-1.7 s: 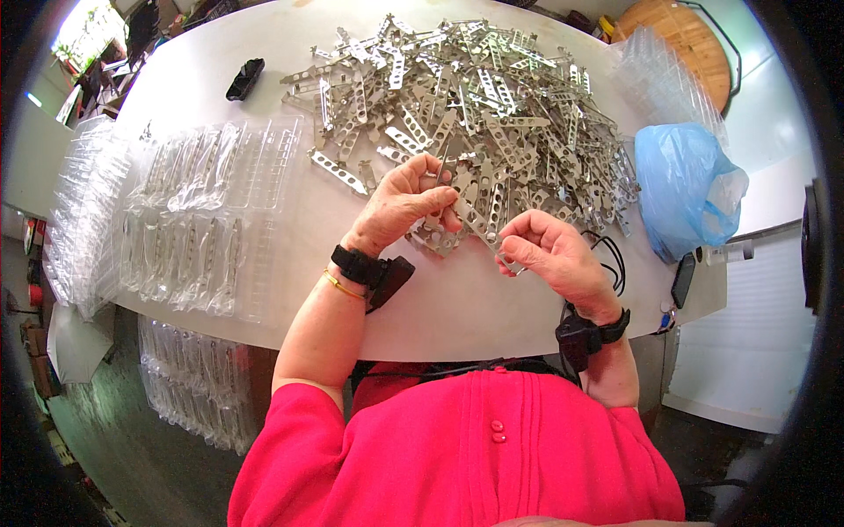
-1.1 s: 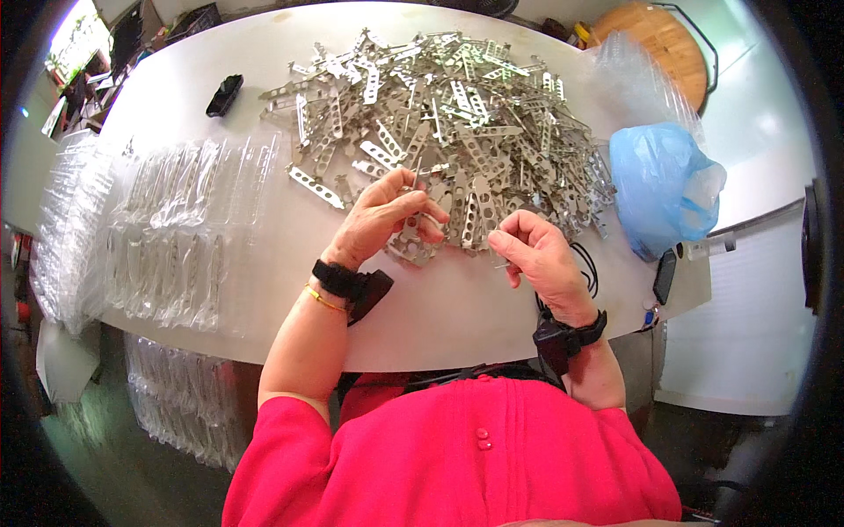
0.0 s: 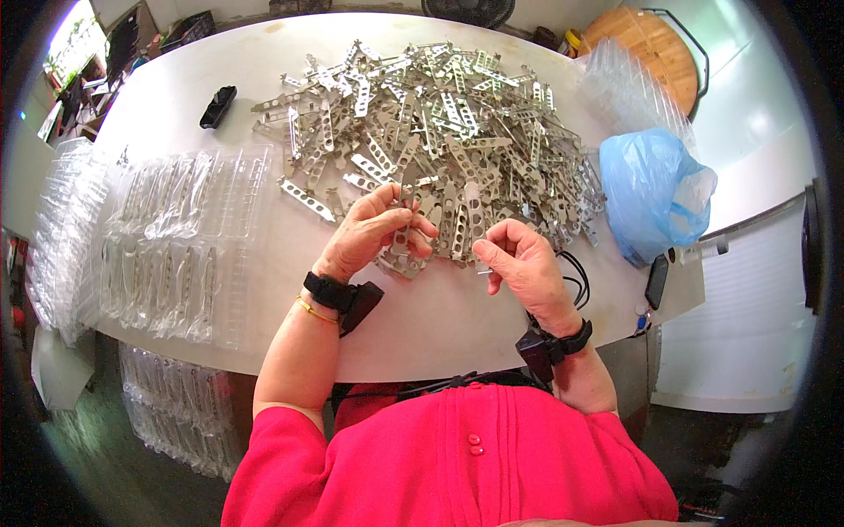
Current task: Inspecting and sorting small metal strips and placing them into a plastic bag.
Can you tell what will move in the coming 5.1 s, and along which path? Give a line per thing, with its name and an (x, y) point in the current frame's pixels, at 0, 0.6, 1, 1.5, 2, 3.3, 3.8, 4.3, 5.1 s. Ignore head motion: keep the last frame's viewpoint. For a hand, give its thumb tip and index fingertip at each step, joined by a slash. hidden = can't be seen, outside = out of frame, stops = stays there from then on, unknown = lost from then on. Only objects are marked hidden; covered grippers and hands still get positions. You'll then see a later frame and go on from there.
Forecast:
perforated metal strip: (402, 200) (408, 207) (414, 207) (412, 205) (403, 208) (407, 216) (416, 226) (414, 232) (419, 239)
perforated metal strip: (459, 256) (434, 237) (434, 244) (435, 228) (431, 234) (432, 215) (436, 244) (450, 229) (461, 232)
left hand: (408, 208)/(415, 207) (421, 218)/(437, 213) (427, 220)/(436, 226) (429, 213)/(433, 223) (422, 207)/(431, 216) (417, 218)/(427, 224) (425, 224)/(431, 232) (422, 212)/(429, 230) (417, 217)/(427, 209)
right hand: (480, 242)/(483, 250) (448, 252)/(441, 259) (442, 246)/(426, 252) (433, 249)/(436, 250) (456, 241)/(462, 247) (430, 241)/(440, 236) (441, 233)/(447, 231) (463, 220)/(464, 227) (466, 225)/(466, 213)

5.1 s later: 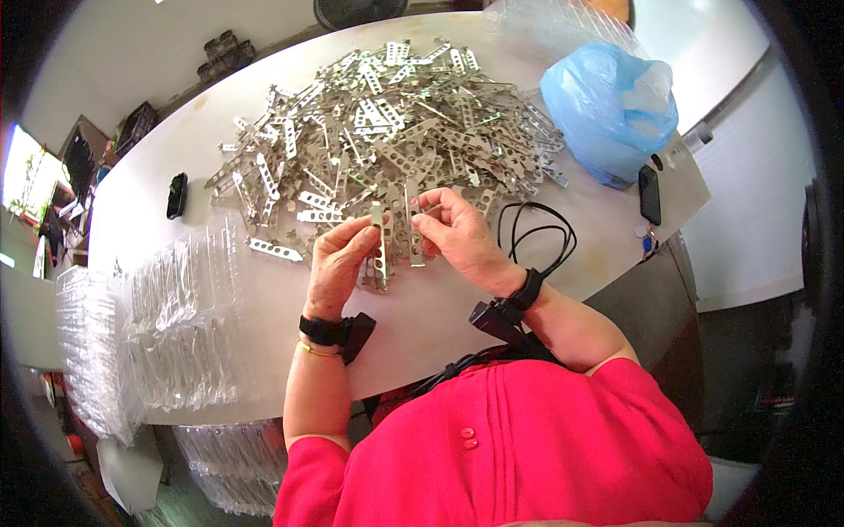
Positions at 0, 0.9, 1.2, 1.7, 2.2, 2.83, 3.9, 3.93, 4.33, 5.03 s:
perforated metal strip: (415, 227) (409, 235) (408, 236) (408, 241) (405, 245) (405, 245) (405, 242) (406, 241) (394, 260) (400, 248)
right hand: (417, 219)/(414, 207) (410, 229)/(408, 219) (410, 230)/(408, 221) (410, 234)/(407, 224) (405, 239)/(403, 228) (405, 239)/(402, 228) (406, 238)/(402, 228) (406, 237)/(402, 227) (396, 239)/(398, 236) (399, 236)/(403, 240)

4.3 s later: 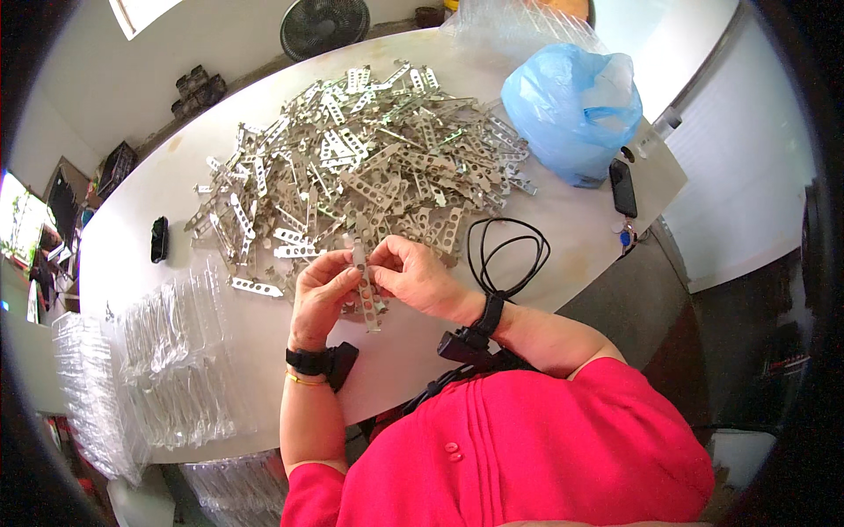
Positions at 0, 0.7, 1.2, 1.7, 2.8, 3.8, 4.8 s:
perforated metal strip: (364, 287) (359, 279) (371, 261) (365, 270) (366, 277) (365, 279) (345, 277)
perforated metal strip: (369, 287) (374, 276) (388, 258) (387, 264) (379, 274) (378, 274) (392, 256)
left hand: (351, 269)/(352, 254) (348, 264)/(349, 247) (356, 256)/(346, 230) (348, 253)/(347, 239) (350, 261)/(352, 246) (349, 262)/(352, 246) (334, 255)/(330, 247)
right hand: (369, 267)/(371, 264) (371, 264)/(376, 267) (390, 250)/(389, 248) (388, 254)/(384, 248) (376, 267)/(374, 261) (376, 266)/(374, 262) (388, 244)/(386, 239)

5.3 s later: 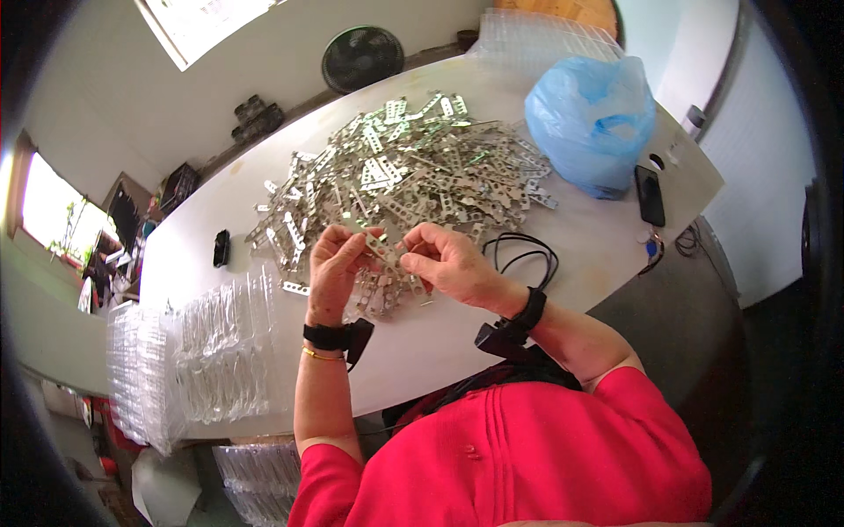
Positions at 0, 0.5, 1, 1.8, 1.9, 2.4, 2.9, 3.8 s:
perforated metal strip: (376, 248) (365, 207) (416, 211) (458, 235) (453, 239) (429, 290) (408, 308) (413, 324)
perforated metal strip: (414, 266) (445, 235) (467, 228) (487, 257) (483, 260) (447, 285) (411, 308) (414, 323)
left hand: (357, 237)/(354, 238) (332, 187)/(334, 189) (402, 190)/(401, 191) (449, 220)/(435, 211) (445, 224)/(442, 221) (414, 264)/(424, 275) (390, 280)/(403, 294) (409, 298)/(416, 300)
right hand: (405, 260)/(404, 253) (444, 229)/(439, 222) (471, 224)/(464, 217) (486, 247)/(479, 244) (481, 250)/(476, 247) (443, 264)/(446, 267) (404, 286)/(415, 288) (405, 289)/(406, 281)

